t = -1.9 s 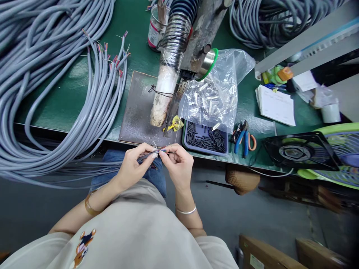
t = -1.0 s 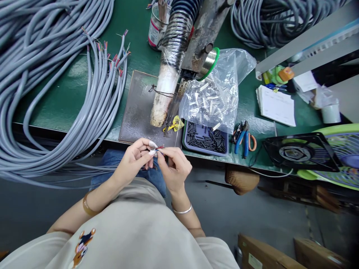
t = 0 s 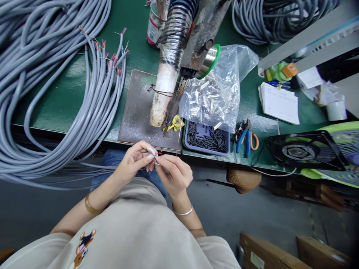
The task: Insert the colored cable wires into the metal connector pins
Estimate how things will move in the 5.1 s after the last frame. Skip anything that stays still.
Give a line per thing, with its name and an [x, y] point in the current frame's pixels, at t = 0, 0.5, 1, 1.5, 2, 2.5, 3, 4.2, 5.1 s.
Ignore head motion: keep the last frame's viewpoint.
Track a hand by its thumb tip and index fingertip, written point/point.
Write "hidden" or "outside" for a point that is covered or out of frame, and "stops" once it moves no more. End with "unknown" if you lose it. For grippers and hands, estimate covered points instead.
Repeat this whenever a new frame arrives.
grey cable with colored wire ends: [150, 155] [150, 156] [151, 155] [148, 158] [143, 154] [141, 153] [141, 152] [143, 157] [146, 156]
left hand: [156, 156]/[153, 154] [156, 158]/[153, 155] [161, 156]/[158, 156] [158, 159]/[152, 160] [152, 155]/[146, 157] [150, 153]/[145, 153] [150, 152]/[144, 154] [151, 158]/[146, 157] [157, 159]/[153, 157]
right hand: [157, 160]/[153, 158] [157, 160]/[153, 159] [161, 157]/[158, 158] [178, 149]/[170, 156] [164, 157]/[164, 166] [168, 157]/[165, 154] [179, 156]/[177, 157] [152, 162]/[148, 161] [157, 154]/[158, 160]

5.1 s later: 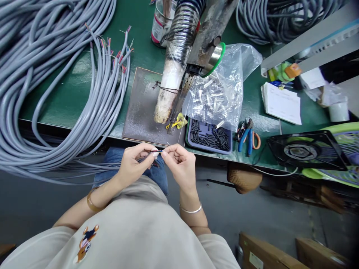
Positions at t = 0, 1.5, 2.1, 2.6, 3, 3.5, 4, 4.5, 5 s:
grey cable with colored wire ends: [150, 152] [130, 168] [145, 163] [152, 158] [167, 190] [141, 145] [149, 146] [156, 145] [158, 141]
metal multi-pin connector: hidden hidden hidden hidden hidden hidden [225, 123] [192, 140] [170, 138]
thin silver wire piece: [181, 131] [176, 140] [180, 135] [183, 134] [210, 120] [213, 121] [209, 122] [202, 124] hidden
left hand: [161, 155]/[157, 154] [130, 171]/[128, 175] [151, 167]/[146, 166] [161, 158]/[155, 160] [164, 187]/[174, 198] [150, 146]/[144, 147] [159, 147]/[152, 149] [166, 147]/[161, 148] [167, 143]/[161, 146]
right hand: [161, 151]/[162, 156] [151, 165]/[149, 163] [146, 169]/[148, 160] [158, 153]/[158, 160] [212, 143]/[211, 134] [219, 128]/[216, 132] [234, 124]/[240, 132] [199, 140]/[202, 149] [174, 144]/[174, 149]

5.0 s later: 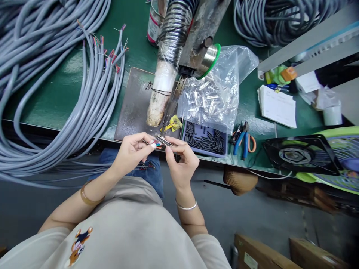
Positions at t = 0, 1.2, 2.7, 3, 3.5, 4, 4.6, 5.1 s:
left hand: [159, 147]/[154, 149] [160, 144]/[155, 147] [159, 149]/[153, 149] [159, 145]/[152, 145] [160, 140]/[153, 142] [159, 140]/[152, 142] stops
right hand: [167, 147]/[167, 152] [165, 146]/[165, 153] [179, 154]/[181, 151] [165, 150]/[165, 153] [165, 146]/[166, 150] [164, 146]/[164, 151] [163, 148]/[163, 152] [165, 145]/[164, 148]

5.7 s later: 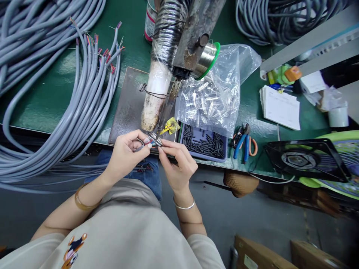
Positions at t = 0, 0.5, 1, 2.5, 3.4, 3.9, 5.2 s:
grey cable with colored wire ends: [146, 144] [146, 145] [144, 153] [145, 150] [146, 144] [146, 144] [140, 154]
metal multi-pin connector: [155, 140] [157, 143] [155, 150] [155, 147] [154, 142] [154, 141] [153, 150]
left hand: [154, 147]/[147, 147] [153, 149]/[148, 148] [155, 157]/[146, 156] [153, 152]/[147, 151] [154, 147]/[146, 146] [156, 146]/[146, 146] [151, 156]/[148, 152]
right hand: [160, 148]/[158, 151] [159, 151]/[157, 155] [162, 154]/[161, 158] [161, 155]/[160, 159] [158, 151]/[157, 157] [159, 149]/[158, 156] [178, 159]/[179, 158]

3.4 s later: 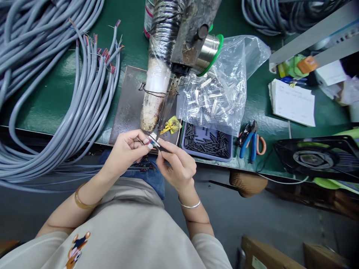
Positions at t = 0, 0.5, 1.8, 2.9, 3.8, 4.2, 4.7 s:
grey cable with colored wire ends: [146, 144] [146, 145] [140, 155] [137, 160] [142, 150] [142, 146] [142, 147]
metal multi-pin connector: [154, 142] [154, 141] [153, 150] [152, 152] [153, 144] [155, 140] [154, 140]
thin silver wire piece: hidden hidden [191, 138] [176, 139] hidden hidden hidden
left hand: [154, 147]/[146, 146] [156, 146]/[146, 146] [151, 156]/[148, 152] [144, 162]/[142, 157] [151, 151]/[147, 152] [153, 145]/[150, 148] [153, 144]/[148, 147]
right hand: [159, 151]/[157, 158] [160, 149]/[158, 156] [179, 159]/[180, 158] [161, 157]/[159, 162] [158, 154]/[157, 158] [160, 150]/[159, 155] [158, 151]/[156, 156]

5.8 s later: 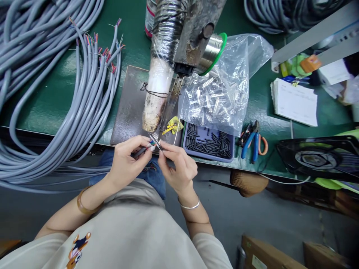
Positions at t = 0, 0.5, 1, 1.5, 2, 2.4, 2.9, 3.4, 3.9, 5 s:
grey cable with colored wire ends: [144, 149] [144, 160] [139, 160] [143, 160] [146, 162] [139, 163] [134, 165] [144, 156] [144, 149] [144, 146]
metal multi-pin connector: [155, 141] [161, 159] [153, 159] [155, 150] [156, 155] [156, 163] [150, 163] [154, 149] [157, 142] [158, 140]
thin silver wire piece: hidden hidden hidden [190, 145] [181, 140] [193, 150] [174, 153] hidden hidden hidden
left hand: [152, 148]/[152, 151] [152, 163]/[149, 160] [150, 160]/[144, 159] [149, 162]/[149, 162] [153, 171]/[155, 159] [146, 171]/[143, 164] [142, 170]/[137, 164] [155, 158]/[147, 157] [154, 147]/[150, 149] [153, 145]/[150, 148]

